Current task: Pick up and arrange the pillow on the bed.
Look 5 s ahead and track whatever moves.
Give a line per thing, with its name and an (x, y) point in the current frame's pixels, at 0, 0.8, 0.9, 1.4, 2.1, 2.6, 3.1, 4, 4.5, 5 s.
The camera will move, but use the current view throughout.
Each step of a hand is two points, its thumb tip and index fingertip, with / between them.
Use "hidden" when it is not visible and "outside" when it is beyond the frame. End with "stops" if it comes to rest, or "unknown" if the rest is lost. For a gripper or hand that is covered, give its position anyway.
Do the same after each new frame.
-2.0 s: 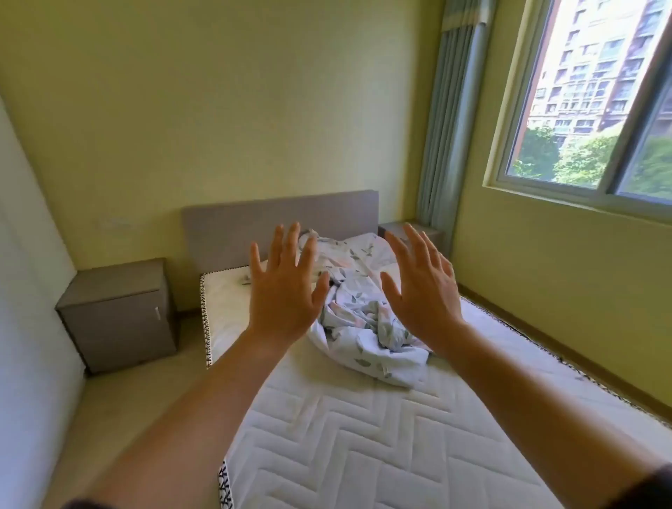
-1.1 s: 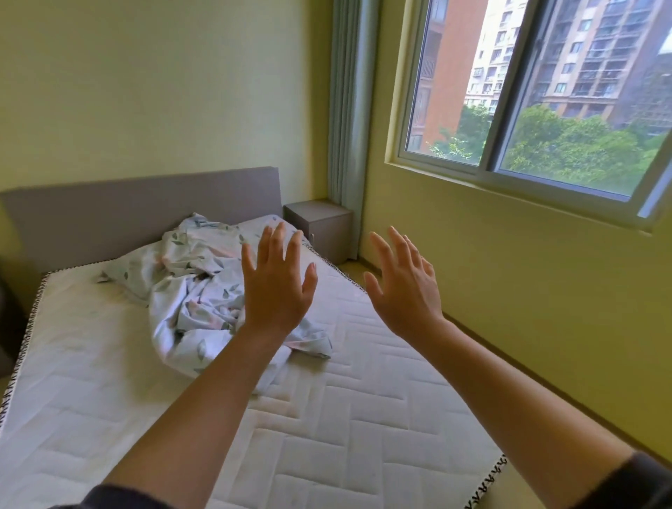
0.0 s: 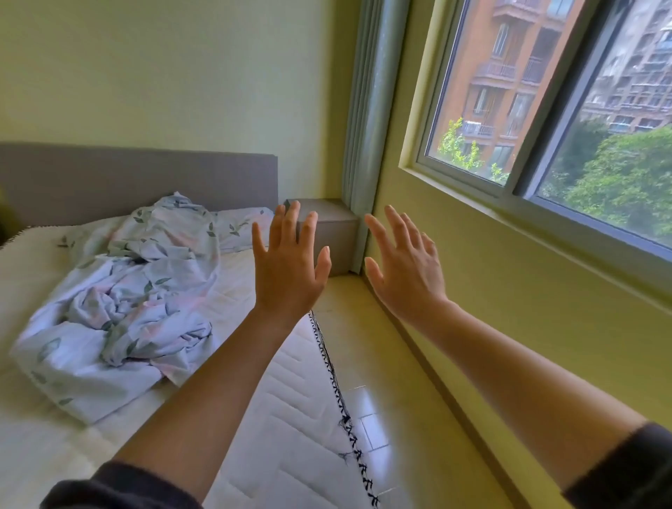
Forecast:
pale blue floral sheet: (131, 299) (131, 299) (131, 299) (131, 299) (131, 299) (131, 299) (131, 299) (147, 286) (152, 316) (162, 328)
left hand: (323, 245)/(309, 218) (341, 227)/(318, 221) (330, 218)/(310, 213) (294, 186)/(280, 182) (249, 187)/(235, 189) (230, 194)/(221, 193) (219, 221)/(206, 220) (207, 245)/(202, 243) (219, 285)/(217, 290) (249, 289)/(241, 301)
right hand: (367, 259)/(373, 216) (373, 220)/(368, 195) (360, 210)/(354, 187) (316, 177)/(311, 159) (263, 180)/(253, 168) (244, 178)/(236, 169) (222, 211)/(213, 206) (218, 228)/(206, 215) (214, 272)/(205, 275) (227, 270)/(217, 272)

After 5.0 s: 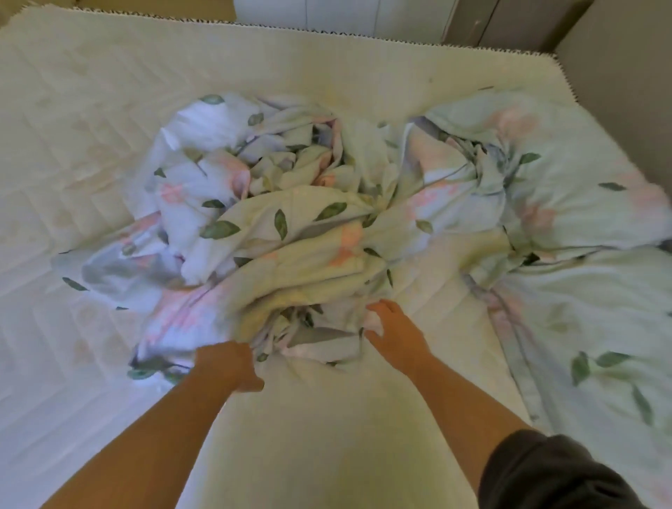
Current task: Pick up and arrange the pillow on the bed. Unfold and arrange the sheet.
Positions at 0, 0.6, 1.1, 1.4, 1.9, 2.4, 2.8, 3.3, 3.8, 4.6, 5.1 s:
pale blue floral sheet: (289, 226) (365, 206) (365, 206) (365, 206) (365, 206) (365, 206) (286, 234) (292, 220) (331, 246) (313, 249) (294, 250)
floral pillow: (593, 352) outside outside outside (586, 124) stops
left hand: (259, 378)/(245, 353) (639, 390)/(554, 378) outside outside (636, 207)/(615, 174) (346, 306)/(337, 254) (303, 311)/(295, 298) (341, 295)/(345, 225) (442, 263)/(411, 254) (337, 268)/(347, 264) (302, 335)/(303, 337)
right hand: (365, 328)/(369, 304) outside outside outside outside (475, 273)/(481, 250) (340, 290)/(345, 286) (376, 289)/(387, 299) (607, 311)/(667, 330) (494, 333)/(489, 309) (331, 288)/(328, 275)

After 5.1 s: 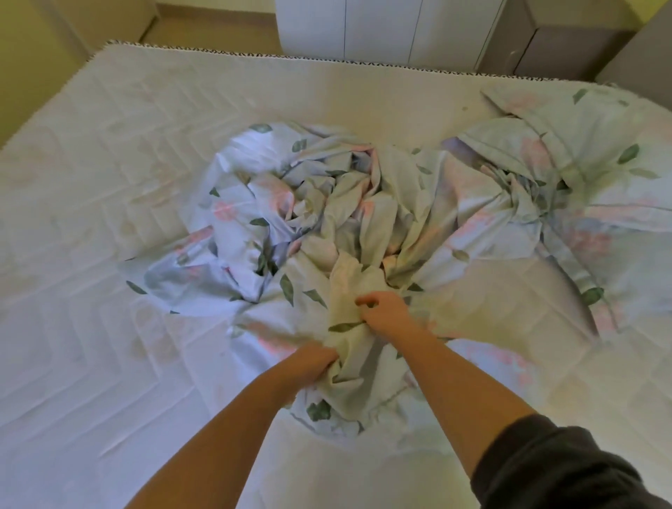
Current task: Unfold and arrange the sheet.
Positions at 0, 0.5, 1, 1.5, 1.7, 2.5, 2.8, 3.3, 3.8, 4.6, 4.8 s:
pale blue floral sheet: (326, 268) (322, 266) (313, 266) (319, 262) (316, 268) (338, 277) (326, 282) (318, 281) (330, 262) (520, 105) (530, 110)
left hand: (334, 351)/(334, 353) (284, 311)/(276, 299) (269, 269)/(273, 277) (273, 294)/(273, 294) (259, 358)/(268, 359) (246, 289)/(241, 249) (256, 302)/(250, 305) (137, 212)/(144, 229) outside unknown
right hand: (362, 308)/(359, 295) (374, 298)/(378, 277) (325, 272)/(324, 255) (300, 243)/(301, 217) (306, 244)/(302, 209) (370, 331)/(372, 325) (320, 263)/(313, 256) (279, 321)/(270, 300) (429, 89)/(423, 77) unknown

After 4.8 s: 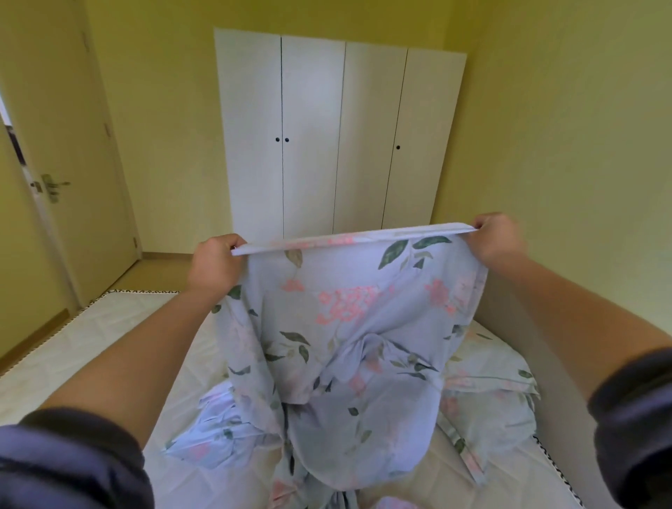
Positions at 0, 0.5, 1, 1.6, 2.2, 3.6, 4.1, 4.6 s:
pale blue floral sheet: (341, 362) (348, 353) (343, 391) (397, 386) (453, 436) (460, 451) (484, 460) (471, 480)
left hand: (229, 254)/(246, 255) (280, 240)/(260, 244) (349, 240)/(358, 249) (361, 271)/(363, 275) (444, 338)/(436, 346) (485, 324)/(486, 334) (464, 358)/(461, 369) (455, 441)/(435, 444)
right hand: (469, 232)/(471, 243) (491, 215)/(477, 234) (360, 300)/(368, 299) (472, 292)/(475, 276) (573, 358)/(577, 342) (604, 332)/(608, 344) outside outside

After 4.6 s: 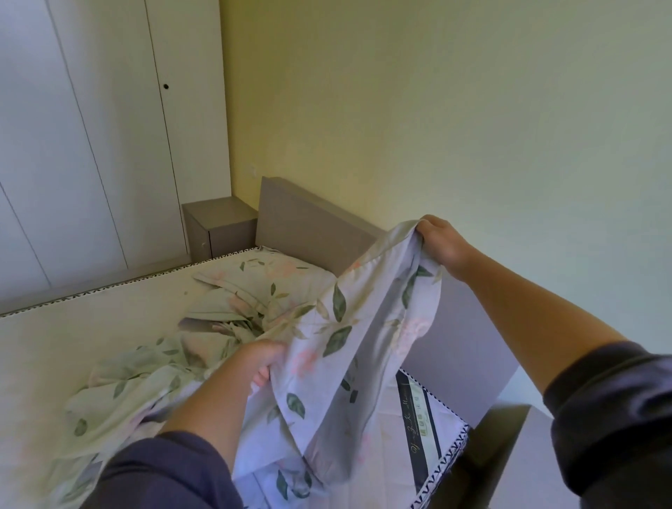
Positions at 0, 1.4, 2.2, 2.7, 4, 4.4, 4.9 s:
pale blue floral sheet: (310, 383) (286, 381) (305, 391) (315, 393) (325, 371) (314, 382) (324, 365)
left hand: (293, 361)/(279, 372) (243, 285)/(247, 282) (346, 269)/(349, 277) (338, 309)/(328, 294) (270, 301)/(270, 310) (326, 279)/(341, 275) (307, 349)/(305, 342)
right hand: (420, 226)/(417, 235) (378, 244)/(391, 248) (341, 286)/(353, 293) (385, 256)/(387, 273) (394, 238)/(390, 258) (333, 299)/(339, 298) (376, 245)/(371, 257)

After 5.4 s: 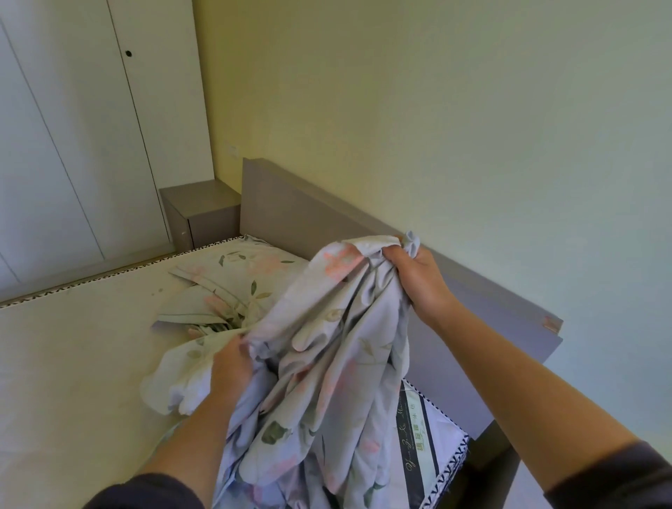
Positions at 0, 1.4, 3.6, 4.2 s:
pale blue floral sheet: (315, 383) (355, 340) outside outside
left hand: (246, 343)/(247, 343) (267, 308)/(268, 315) outside (156, 492)/(157, 491)
right hand: (384, 247)/(374, 261) (417, 231)/(410, 227) outside (238, 452)/(235, 460)

